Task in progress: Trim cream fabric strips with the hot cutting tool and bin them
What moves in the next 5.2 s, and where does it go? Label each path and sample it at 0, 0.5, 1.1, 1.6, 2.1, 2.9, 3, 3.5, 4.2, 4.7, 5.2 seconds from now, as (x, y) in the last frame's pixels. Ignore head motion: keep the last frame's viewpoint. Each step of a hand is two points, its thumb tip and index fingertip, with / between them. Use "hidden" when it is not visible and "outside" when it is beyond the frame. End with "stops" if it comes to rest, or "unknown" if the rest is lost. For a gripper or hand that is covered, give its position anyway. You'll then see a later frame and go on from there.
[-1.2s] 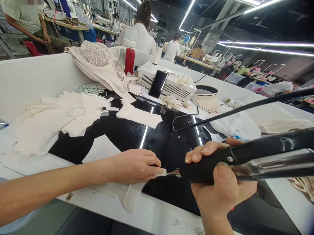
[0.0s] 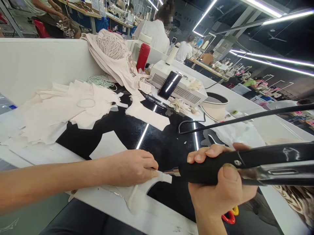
black hot cutting tool: (258, 166) (261, 167) (259, 171) (262, 174) (263, 188) (266, 204) (265, 206) (263, 204) (242, 162) (239, 157) (226, 145)
cream fabric piece: (127, 189) (128, 187) (129, 184) (128, 183) (123, 154) (124, 151) (123, 151) (127, 157) stops
left hand: (152, 170)/(155, 175) (150, 169)/(154, 174) (153, 168)/(156, 171) (152, 168)/(156, 170) (138, 163)/(150, 166) (136, 163)/(146, 167) (138, 166)/(146, 168) (146, 207)/(155, 177) stops
right hand: (220, 159)/(236, 147) (223, 160)/(240, 149) (225, 165)/(239, 150) (227, 167)/(241, 154) (231, 178)/(249, 164) (229, 193)/(249, 174) (225, 195)/(249, 174) (230, 189)/(250, 172) (208, 156)/(222, 146) (204, 151)/(218, 140) (194, 143)/(208, 133)

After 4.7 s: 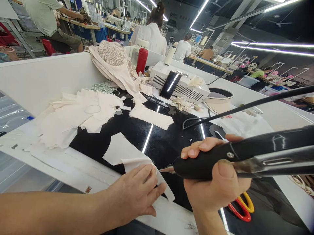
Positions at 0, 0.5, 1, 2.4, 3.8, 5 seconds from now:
black hot cutting tool: (253, 156) (236, 144) (234, 140) (290, 185) (282, 191) (261, 160)
cream fabric piece: (132, 160) (133, 160) (133, 160) (150, 174) (147, 161) (151, 162)
left hand: (155, 213)/(161, 181) (157, 212)/(161, 180) (158, 211)/(162, 181) (139, 170)/(141, 170) (159, 182)/(165, 181) (163, 196)/(168, 183)
right hand: (212, 151)/(226, 138) (200, 143)/(215, 131) (195, 140)/(210, 128) (244, 179)/(256, 161) (259, 190)/(260, 164) (225, 158)/(239, 144)

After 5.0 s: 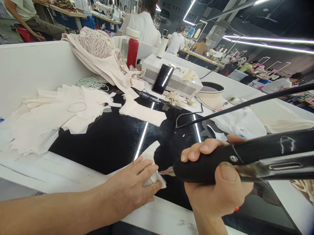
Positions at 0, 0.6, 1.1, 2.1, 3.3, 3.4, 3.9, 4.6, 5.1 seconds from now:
black hot cutting tool: hidden hidden hidden hidden hidden hidden hidden (212, 137) (209, 129)
cream fabric piece: (145, 161) (129, 189) (127, 187) (129, 193) (126, 187) (126, 187) (128, 189) (131, 190) (131, 191)
left hand: (157, 195)/(162, 181) (149, 172)/(152, 171) (144, 169)/(150, 167) (143, 197)/(155, 178) (151, 168)/(156, 164) (150, 165)/(156, 162) (140, 172)/(148, 168) (142, 174)/(151, 168) (143, 174)/(151, 168)
right hand: (218, 157)/(232, 141) (233, 182)/(242, 155) (230, 183)/(240, 157) (220, 165)/(232, 146) (207, 154)/(220, 138) (206, 153)/(221, 138) (205, 156)/(223, 140) (195, 141)/(213, 128) (191, 134)/(210, 122)

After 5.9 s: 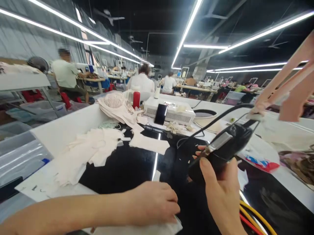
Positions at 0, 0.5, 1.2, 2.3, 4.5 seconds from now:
black hot cutting tool: (223, 149) (242, 156) stops
cream fabric piece: (142, 228) (146, 211) (145, 168) (147, 143) (147, 143)
left hand: (178, 223)/(171, 212) (172, 197)/(166, 195) (140, 152)/(134, 153) (133, 144)/(134, 146) (133, 155)/(129, 157)
right hand: (197, 153)/(206, 147) (180, 188)/(183, 172) (149, 166)/(150, 173) (158, 147)/(160, 145) (144, 157)/(139, 157)

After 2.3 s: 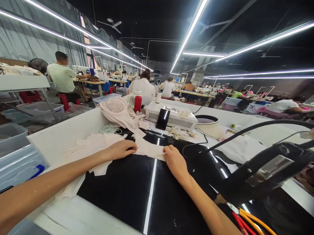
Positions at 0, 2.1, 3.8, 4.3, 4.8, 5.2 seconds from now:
black hot cutting tool: (265, 170) (265, 170) (265, 170) (265, 170) (265, 170) (241, 164)
cream fabric piece: hidden (136, 178) (159, 178) (149, 216) (143, 219) (151, 225)
left hand: (135, 151)/(135, 152) (137, 165)/(132, 166) (139, 177)/(134, 180) (149, 202)/(150, 207) (156, 212)/(159, 225) (166, 224)/outside
right hand: (160, 154)/(163, 151) (149, 167)/(142, 166) unknown

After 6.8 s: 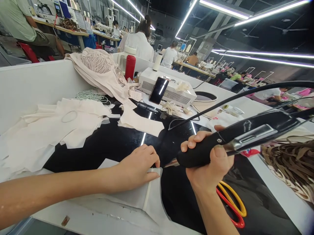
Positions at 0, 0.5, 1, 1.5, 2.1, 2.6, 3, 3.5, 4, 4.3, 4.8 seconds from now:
black hot cutting tool: (235, 137) (232, 137) (231, 138) (230, 138) (230, 138) (238, 139) (232, 139) (230, 137) (236, 137) (261, 159) (271, 178)
cream fabric piece: (130, 195) (129, 194) (127, 193) (123, 187) (122, 187) (121, 187) (121, 187) (122, 187) (121, 188) (117, 165) (114, 162)
left hand: (155, 174)/(156, 170) (154, 174)/(156, 169) (158, 178)/(155, 179) (152, 184)/(150, 192) (155, 186)/(154, 186) (152, 184)/(153, 186) (155, 186)/(153, 185) (153, 185)/(153, 185) (150, 179)/(152, 180) (145, 161)/(146, 159) (157, 202)/(161, 188)
right hand: (212, 140)/(214, 129) (209, 141)/(211, 129) (205, 144)/(208, 130) (202, 144)/(207, 130) (203, 145)/(207, 131) (208, 144)/(213, 130) (202, 143)/(207, 131) (201, 144)/(205, 131) (204, 143)/(211, 130) (233, 160)/(235, 143) (245, 187)/(238, 157)

